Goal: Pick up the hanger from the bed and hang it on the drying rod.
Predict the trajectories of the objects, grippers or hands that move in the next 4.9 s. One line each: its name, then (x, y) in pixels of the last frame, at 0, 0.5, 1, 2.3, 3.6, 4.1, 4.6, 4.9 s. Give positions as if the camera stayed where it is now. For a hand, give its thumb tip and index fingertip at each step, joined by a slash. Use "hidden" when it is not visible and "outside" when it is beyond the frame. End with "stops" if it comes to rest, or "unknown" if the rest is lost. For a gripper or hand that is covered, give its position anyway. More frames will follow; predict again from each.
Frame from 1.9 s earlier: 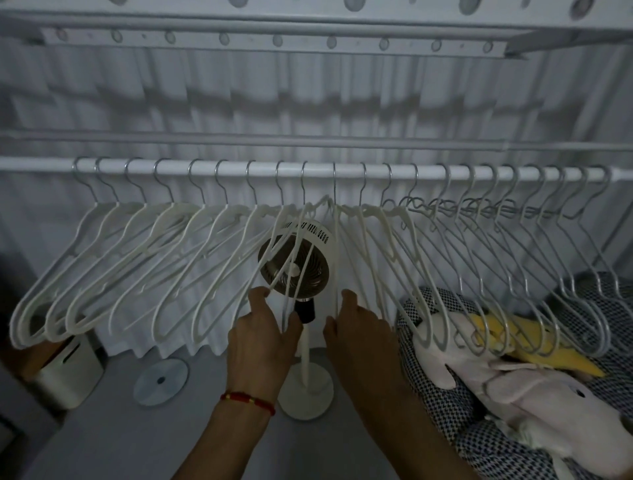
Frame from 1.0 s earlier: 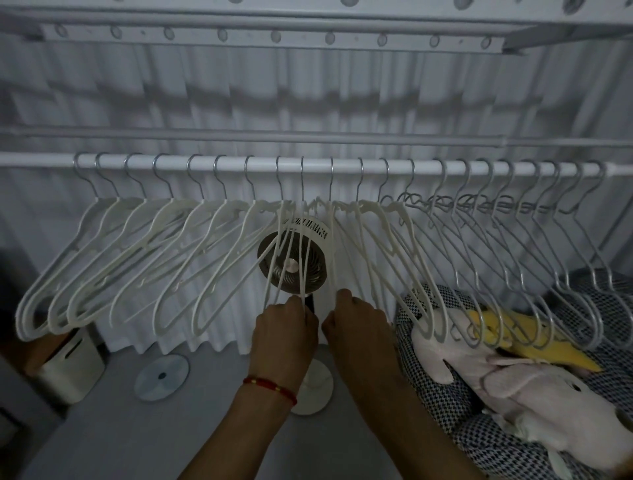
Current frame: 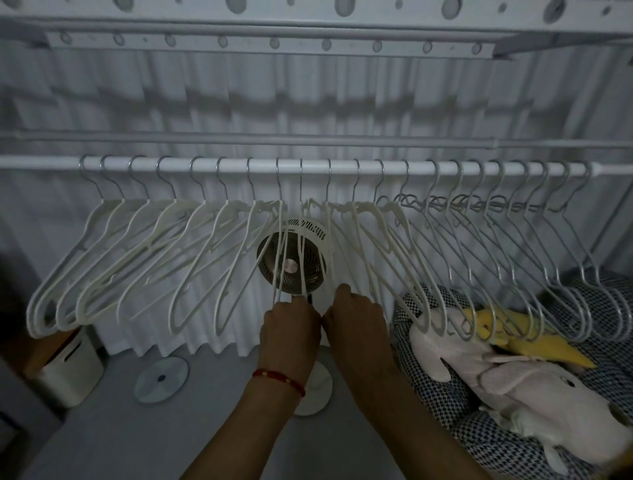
left hand: (301, 308)/(303, 323) (292, 302)/(300, 315) (316, 304)/(307, 311) (224, 314)/(225, 305) (239, 320)/(242, 302) stops
right hand: (328, 332)/(336, 318) (331, 333)/(335, 319) (328, 317)/(337, 316) (250, 311)/(268, 295) (268, 303)/(272, 314) stops

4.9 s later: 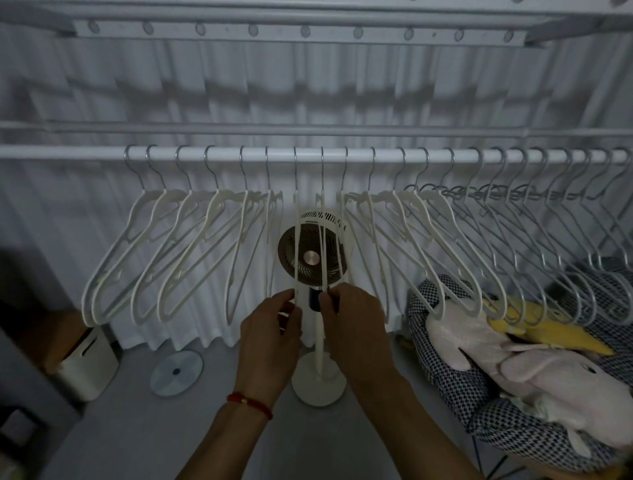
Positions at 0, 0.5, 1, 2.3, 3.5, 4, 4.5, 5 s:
left hand: (295, 307)/(294, 290) (274, 309)/(268, 289) (244, 310)/(228, 285) (161, 298)/(161, 278) (171, 305)/(168, 280) (168, 306)/(164, 281) (166, 309)/(162, 281) (163, 305)/(156, 276)
right hand: (324, 289)/(328, 301) (313, 282)/(318, 276) (252, 320)/(267, 312) (167, 288)/(170, 303) (187, 289)/(192, 308) (194, 294)/(197, 316) (196, 299)/(199, 316) (253, 280)/(269, 262)

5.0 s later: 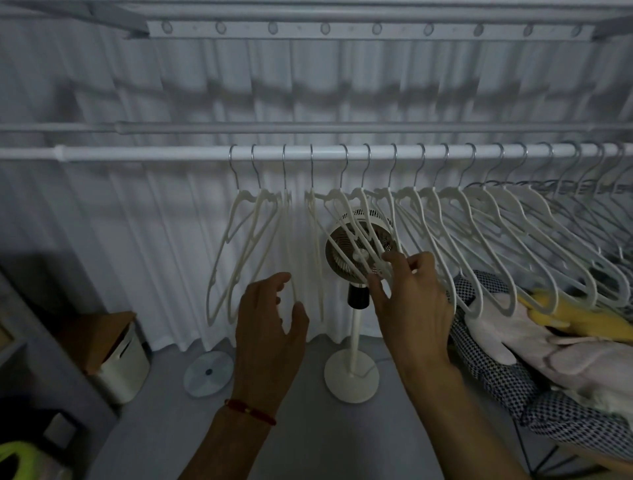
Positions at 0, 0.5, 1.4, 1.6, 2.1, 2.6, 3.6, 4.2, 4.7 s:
white plastic hanger: (229, 251) (229, 251) (229, 251) (229, 251) (229, 251) (241, 248) (242, 250) stops
white plastic hanger: (251, 250) (251, 250) (251, 250) (251, 250) (251, 250) (257, 248) (260, 249) stops
left hand: (299, 303)/(288, 275) (300, 305)/(291, 279) (309, 304)/(295, 276) (301, 301)/(288, 273) (220, 279)/(214, 266) (235, 290)/(230, 275) (253, 301)/(245, 277) (257, 304)/(245, 280) (262, 304)/(248, 280)
right hand: (376, 277)/(389, 258) (382, 277)/(393, 275) (370, 281)/(379, 286) (369, 282)/(379, 286) (234, 277)/(247, 265) (240, 272)/(257, 262) (261, 272)/(274, 260) (264, 285)/(278, 264) (268, 285)/(279, 265)

